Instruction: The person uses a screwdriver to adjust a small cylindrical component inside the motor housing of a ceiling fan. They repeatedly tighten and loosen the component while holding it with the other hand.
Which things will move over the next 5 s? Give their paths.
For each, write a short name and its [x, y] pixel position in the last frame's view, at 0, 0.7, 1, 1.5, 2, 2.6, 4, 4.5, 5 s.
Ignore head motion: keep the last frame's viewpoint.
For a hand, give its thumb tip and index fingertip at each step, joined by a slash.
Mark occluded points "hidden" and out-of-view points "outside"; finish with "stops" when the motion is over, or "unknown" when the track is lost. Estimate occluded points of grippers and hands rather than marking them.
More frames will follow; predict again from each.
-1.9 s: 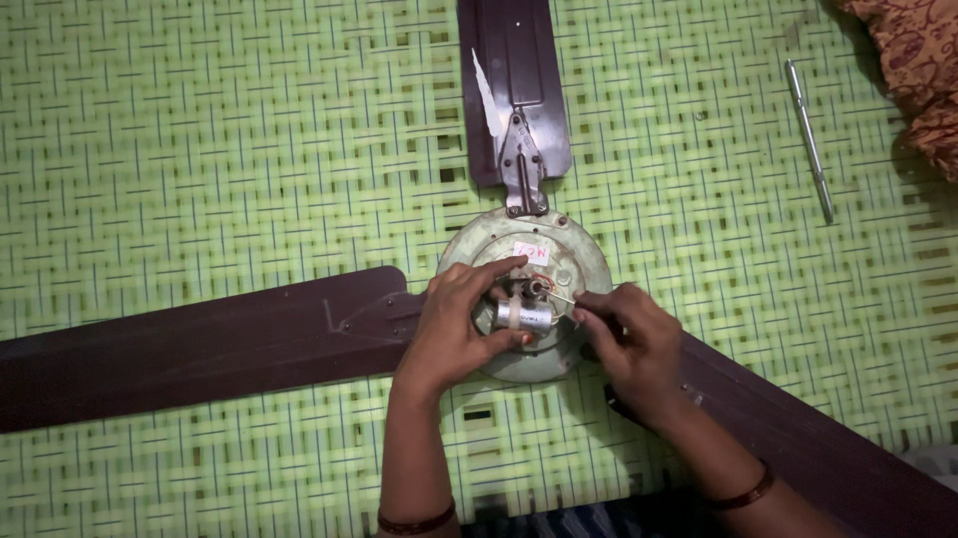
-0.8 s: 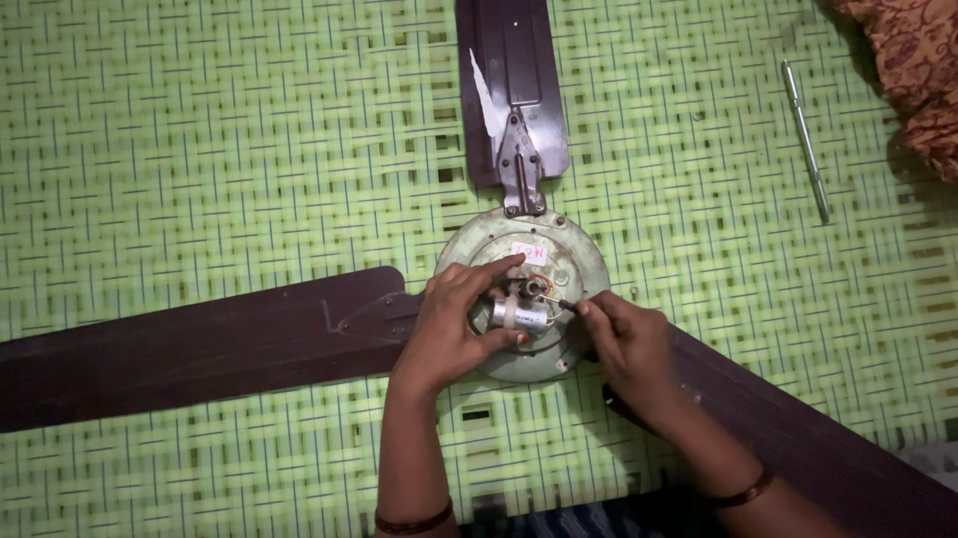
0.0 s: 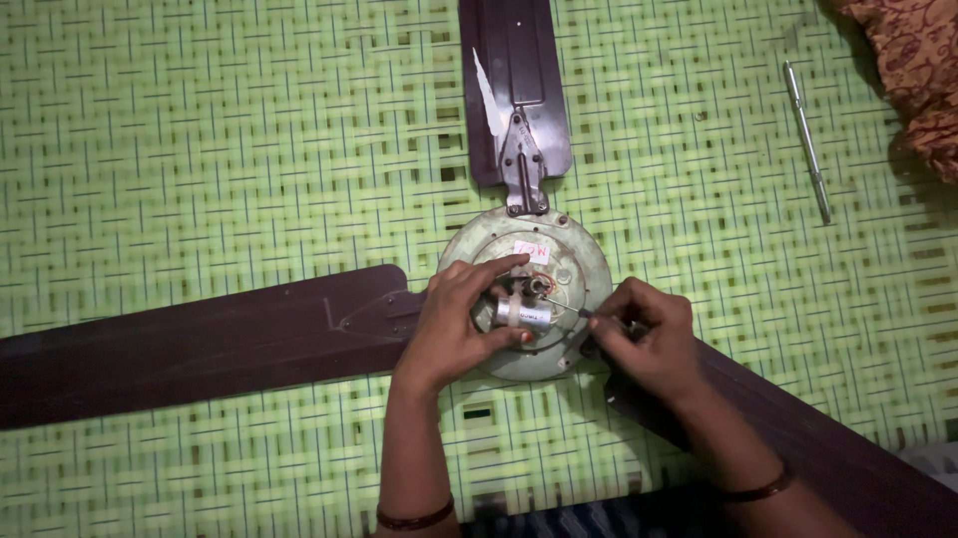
small black-handled screwdriver: [584, 314] [587, 304] [576, 323] [581, 334] [574, 334] [569, 335] [611, 275] stops
silver cylindrical capacitor: [522, 315] [522, 315] [525, 314] [522, 316] [529, 316] [531, 314] [535, 316] [531, 323] [534, 336]
left hand: [533, 347]/[524, 260] [512, 337]/[500, 297] [512, 337]/[506, 296] [511, 336]/[505, 309] [531, 336]/[509, 307] [539, 332]/[504, 308] [569, 348]/[535, 251] [559, 334]/[532, 273] [557, 348]/[536, 287]
right hand: [595, 321]/[603, 320] [582, 316]/[577, 294] [553, 335]/[566, 318] [550, 332]/[551, 317] [573, 334]/[565, 310] [570, 323]/[566, 301] [606, 285]/[596, 280] [599, 284]/[588, 270] [596, 285]/[598, 244]

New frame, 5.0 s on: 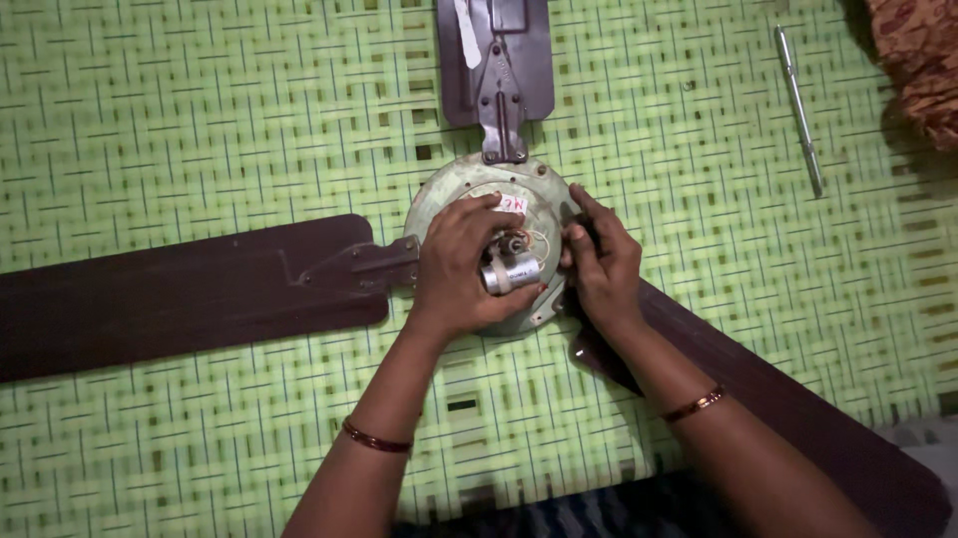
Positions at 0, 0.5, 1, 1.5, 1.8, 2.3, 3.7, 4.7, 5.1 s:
small black-handled screwdriver: [581, 220] [586, 230] [569, 219] [574, 232] [598, 236] [600, 242] [596, 270] [576, 250] [594, 242]
silver cylindrical capacitor: [512, 272] [509, 290] [514, 296] [509, 302] [502, 304] [509, 294] [513, 287] [520, 287] [502, 279]
three-blade ceiling fan: [493, 244] [493, 260] [502, 274] [501, 267] [500, 270] [500, 262] [508, 257] stops
left hand: [535, 284]/[512, 223] [535, 300]/[510, 234] [536, 304]/[517, 247] [538, 307]/[512, 251] [523, 313]/[519, 250] [537, 303]/[520, 241] [508, 302]/[520, 229] [522, 301]/[515, 235] [492, 288]/[502, 228]
right hand: [573, 229]/[574, 190] [575, 233]/[585, 219] [570, 225]/[568, 212] [579, 237]/[584, 227] [606, 239]/[606, 231] [601, 245]/[604, 237] [599, 272]/[599, 260] [585, 248]/[583, 244] [608, 244]/[605, 236]

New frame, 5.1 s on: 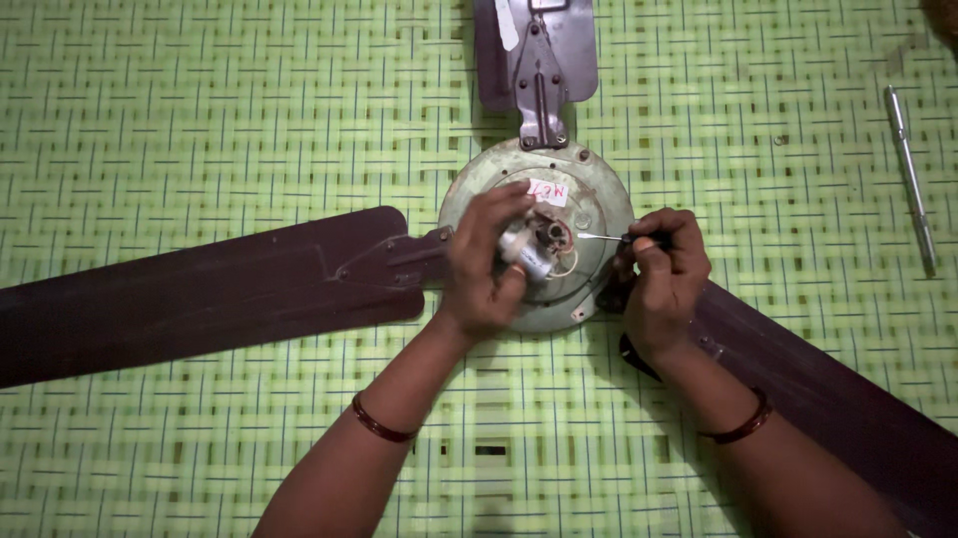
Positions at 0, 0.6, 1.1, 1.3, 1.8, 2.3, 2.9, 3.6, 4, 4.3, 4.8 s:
small black-handled screwdriver: [629, 238] [614, 233] [595, 233] [598, 232] [595, 233] [612, 225] [634, 221] [615, 240] stops
silver cylindrical capacitor: [525, 256] [522, 242] [529, 256] [533, 260] [532, 258] [536, 261] [559, 260] [555, 262] stops
left hand: [514, 267]/[528, 199] [564, 278]/[540, 201] [571, 276]/[534, 209] [575, 274]/[530, 209] [572, 274]/[530, 211] [559, 281]/[544, 190] [559, 296]/[558, 207] [570, 282]/[559, 213] [565, 277]/[557, 212] [555, 285]/[554, 212] [527, 291]/[536, 211]
right hand: [644, 241]/[641, 232] [618, 237]/[622, 227] [609, 246]/[599, 230] [610, 239]/[610, 223] [610, 238]/[600, 228] [627, 228]/[618, 224] [653, 226]/[641, 215] [593, 245]/[598, 226] [596, 244]/[599, 229] [595, 242]/[602, 227] [614, 255]/[626, 226]

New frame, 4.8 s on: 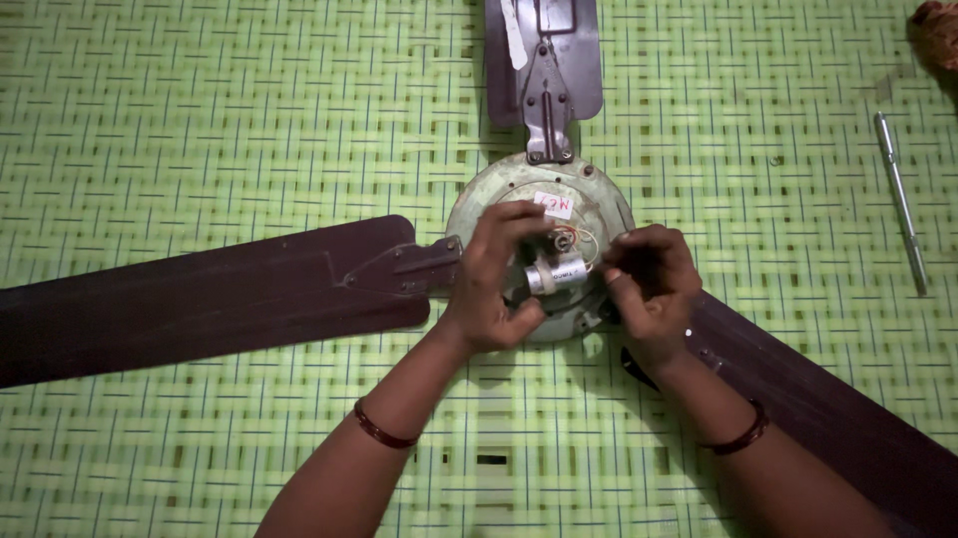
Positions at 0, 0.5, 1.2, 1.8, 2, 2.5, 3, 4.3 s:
small black-handled screwdriver: [621, 259] [617, 252] [613, 243] [617, 252] [621, 251] [628, 252] [613, 288] [597, 273]
left hand: [531, 304]/[542, 225] [550, 299]/[534, 238] [541, 285]/[526, 252] [545, 290]/[527, 260] [550, 292]/[540, 263] [536, 293]/[517, 257] [536, 298]/[511, 258] [548, 288]/[534, 261]
right hand: [616, 270]/[628, 242] [610, 254]/[603, 244] [600, 255]/[608, 228] [604, 260]/[608, 237] [613, 260]/[616, 244] [631, 261]/[642, 245] [592, 285]/[596, 271] [597, 282]/[591, 255]

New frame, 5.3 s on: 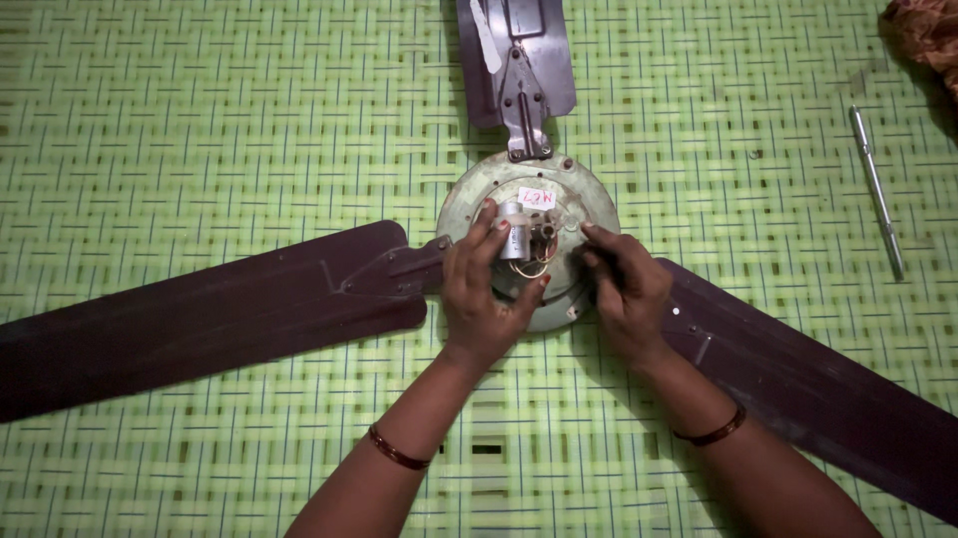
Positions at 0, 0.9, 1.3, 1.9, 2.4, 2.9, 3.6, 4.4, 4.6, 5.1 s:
small black-handled screwdriver: [594, 248] [589, 249] [588, 248] [588, 249] [586, 251] [597, 238] [609, 242] [595, 245] [598, 251] [577, 266]
left hand: [544, 277]/[501, 226] [544, 275]/[503, 228] [545, 275]/[502, 226] [545, 275]/[503, 228] [551, 279]/[487, 220] [562, 284]/[497, 211] [572, 289]/[509, 214] [568, 285]/[508, 210] [565, 275]/[519, 203] [560, 263]/[543, 216]
right hand: [597, 255]/[590, 231] [590, 253]/[599, 245] [591, 253]/[598, 245] [591, 254]/[600, 246] [587, 254]/[596, 245] [596, 237]/[602, 225] [607, 242]/[610, 231] [599, 250]/[602, 240] [597, 257]/[602, 245] [588, 278]/[595, 270]

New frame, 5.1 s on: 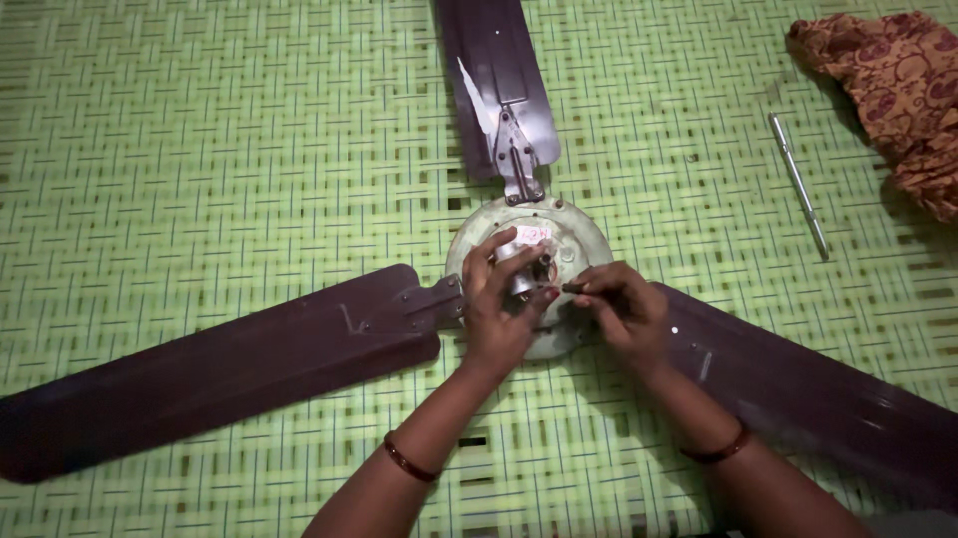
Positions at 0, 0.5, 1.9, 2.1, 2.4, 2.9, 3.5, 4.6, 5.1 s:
small black-handled screwdriver: [570, 288] [548, 297] [540, 285] [538, 285] [543, 290] [573, 245] [605, 192] [611, 251] [615, 254]
silver cylindrical capacitor: [513, 271] [507, 262] [495, 263] [493, 261] [497, 263] [505, 271] [525, 278] [540, 291] [530, 287]
left hand: [557, 291]/[537, 247] [544, 304]/[543, 290] [544, 294]/[535, 279] [544, 295]/[537, 281] [542, 298]/[538, 283] [549, 293]/[527, 272] [564, 293]/[512, 241] [577, 317]/[542, 249] [557, 309]/[528, 249]

